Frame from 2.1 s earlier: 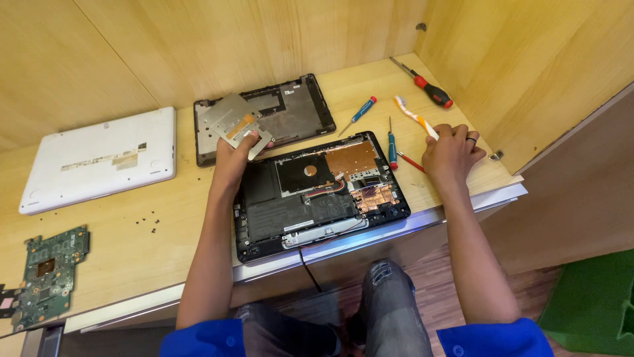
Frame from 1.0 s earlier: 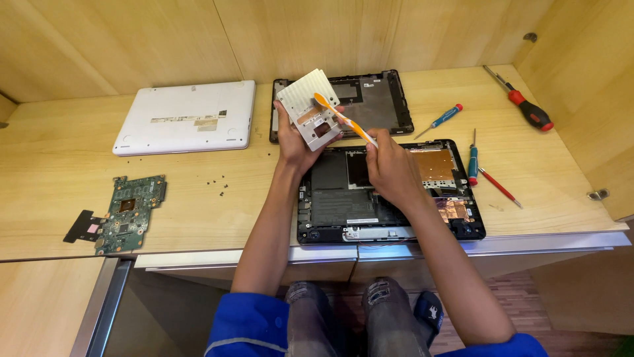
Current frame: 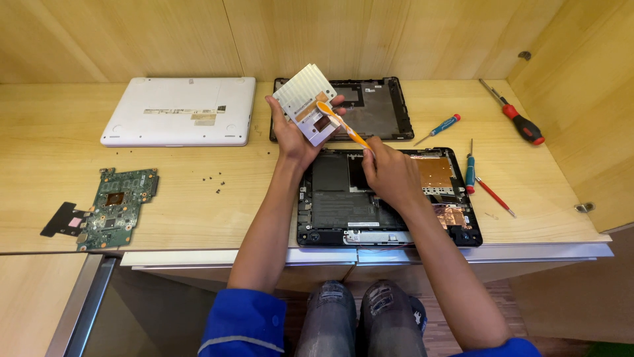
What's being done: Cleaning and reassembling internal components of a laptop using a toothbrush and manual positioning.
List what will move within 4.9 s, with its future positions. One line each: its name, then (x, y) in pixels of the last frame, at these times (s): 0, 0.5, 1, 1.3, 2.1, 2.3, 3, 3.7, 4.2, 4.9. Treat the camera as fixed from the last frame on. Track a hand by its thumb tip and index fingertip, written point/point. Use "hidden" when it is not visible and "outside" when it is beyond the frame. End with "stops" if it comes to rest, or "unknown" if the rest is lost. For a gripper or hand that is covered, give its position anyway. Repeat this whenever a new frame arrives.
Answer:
metal heat sink plate with black underside: (309, 103) (311, 109) (312, 111) (310, 111) (315, 112) (315, 114) (313, 110) (334, 118) stops
orange and white toothbrush: (348, 129) (347, 132) (362, 120) (348, 140) (336, 149) (346, 140) (362, 120) (359, 121) (341, 135) (345, 133)
left hand: (267, 96)/(326, 90) (269, 96)/(327, 95) (271, 97)/(322, 94) (269, 99)/(320, 93) (275, 103)/(324, 98) (276, 102)/(323, 99) (271, 102)/(324, 95) (299, 98)/(345, 103) (307, 104)/(351, 101) (302, 105)/(348, 98)
right hand: (367, 153)/(369, 151) (364, 156)/(368, 153) (376, 144)/(376, 145) (365, 155)/(367, 155) (356, 162)/(356, 162) (360, 159)/(361, 158) (372, 149)/(376, 152) (369, 148)/(375, 150) (354, 157)/(360, 157) (362, 153)/(368, 155)

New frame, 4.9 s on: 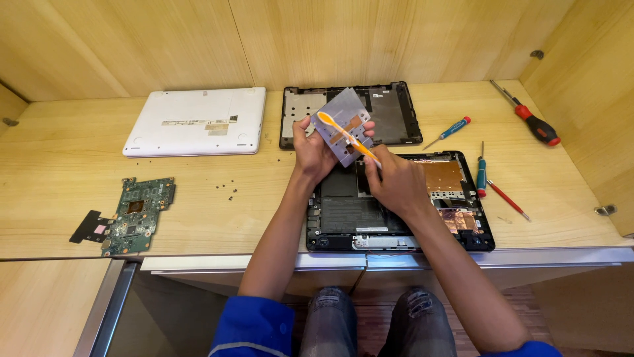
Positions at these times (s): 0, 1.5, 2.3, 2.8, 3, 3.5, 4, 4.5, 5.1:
metal heat sink plate with black underside: (344, 126) (347, 133) (347, 128) (345, 127) (345, 126) (317, 115) (311, 110) stops
orange and white toothbrush: (352, 140) (373, 126) (362, 134) (363, 133) (364, 130) (358, 136) (354, 128) (351, 137) (353, 133)
left hand: (309, 114)/(354, 106) (315, 112)/(355, 109) (320, 114)/(356, 117) (315, 112)/(356, 114) (311, 111)/(354, 110) (280, 108)/(328, 97) (272, 104)/(324, 98) (269, 108)/(318, 98) (269, 108)/(318, 97)
right hand: (369, 159)/(375, 161) (384, 150)/(389, 154) (373, 153)/(376, 157) (374, 153)/(378, 157) (376, 153)/(381, 156) (371, 157)/(378, 159) (371, 147)/(380, 147) (368, 151)/(379, 152) (367, 154)/(377, 153)

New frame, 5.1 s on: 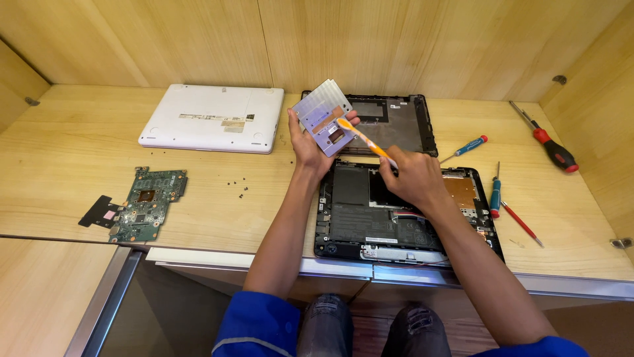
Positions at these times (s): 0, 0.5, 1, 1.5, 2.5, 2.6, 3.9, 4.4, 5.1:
metal heat sink plate with black underside: (326, 117) (313, 117) (318, 117) (348, 124) (349, 127) (351, 128) (362, 133) (361, 138) (360, 131)
orange and white toothbrush: (369, 143) (368, 142) (364, 145) (358, 153) (377, 136) (369, 141) (374, 137) (379, 134) (397, 121)
left hand: (287, 110)/(337, 104) (279, 116)/(323, 103) (284, 117)/(329, 105) (316, 107)/(358, 113) (321, 109)/(365, 120) (322, 110)/(363, 122) (325, 111)/(370, 117) (326, 110)/(379, 129) (323, 110)/(373, 124)
right hand: (381, 164)/(391, 164) (381, 164)/(391, 164) (378, 162)/(387, 162) (374, 166)/(383, 165) (387, 154)/(396, 159) (383, 158)/(392, 162) (386, 154)/(394, 159) (390, 151)/(398, 157) (402, 145)/(407, 151)

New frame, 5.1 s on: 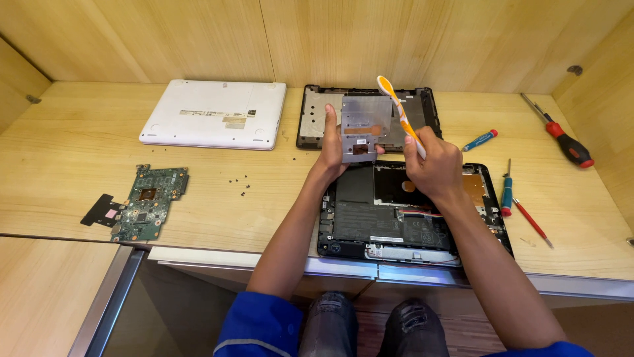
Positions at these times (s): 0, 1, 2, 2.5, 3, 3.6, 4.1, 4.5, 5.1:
metal heat sink plate with black underside: (364, 127) (349, 108) (359, 123) (360, 131) (357, 138) stops
orange and white toothbrush: (402, 116) (388, 134) (390, 132) (378, 142) (379, 137) (377, 136) (387, 128) stops
left hand: (325, 105)/(377, 119) (324, 106)/(357, 111) (363, 129)/(359, 114) (332, 105)/(348, 130) (321, 104)/(358, 107) (308, 104)/(356, 100) (313, 103)/(362, 99) stops
right hand: (408, 140)/(413, 147) (399, 152)/(406, 156) (403, 149)/(409, 154) (389, 160)/(394, 163) (392, 158)/(397, 160) (391, 155)/(400, 157) (399, 148)/(407, 154) stops

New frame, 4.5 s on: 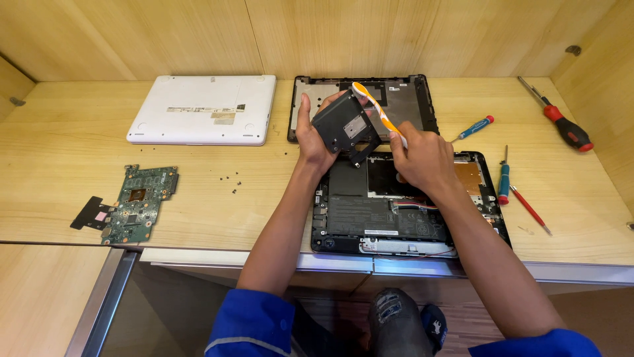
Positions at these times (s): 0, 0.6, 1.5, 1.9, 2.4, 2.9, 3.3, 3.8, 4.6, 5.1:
orange and white toothbrush: (382, 115) (380, 117) (359, 142) (357, 147) (360, 148) (369, 134) stops
right hand: (395, 137)/(405, 142) (393, 138)/(402, 143) (374, 154)/(385, 157) (373, 159)/(383, 159) (375, 161)/(386, 162) (383, 150)/(395, 152) stops

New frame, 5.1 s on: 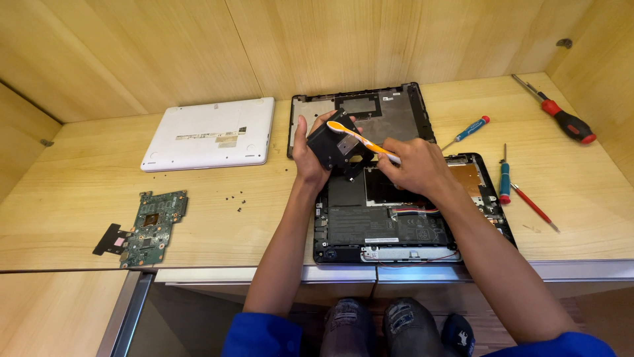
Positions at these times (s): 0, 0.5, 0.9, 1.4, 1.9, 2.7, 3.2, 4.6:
orange and white toothbrush: (366, 142) (366, 141) (365, 141) (364, 142) (366, 144) (371, 139) (363, 139) (371, 130)

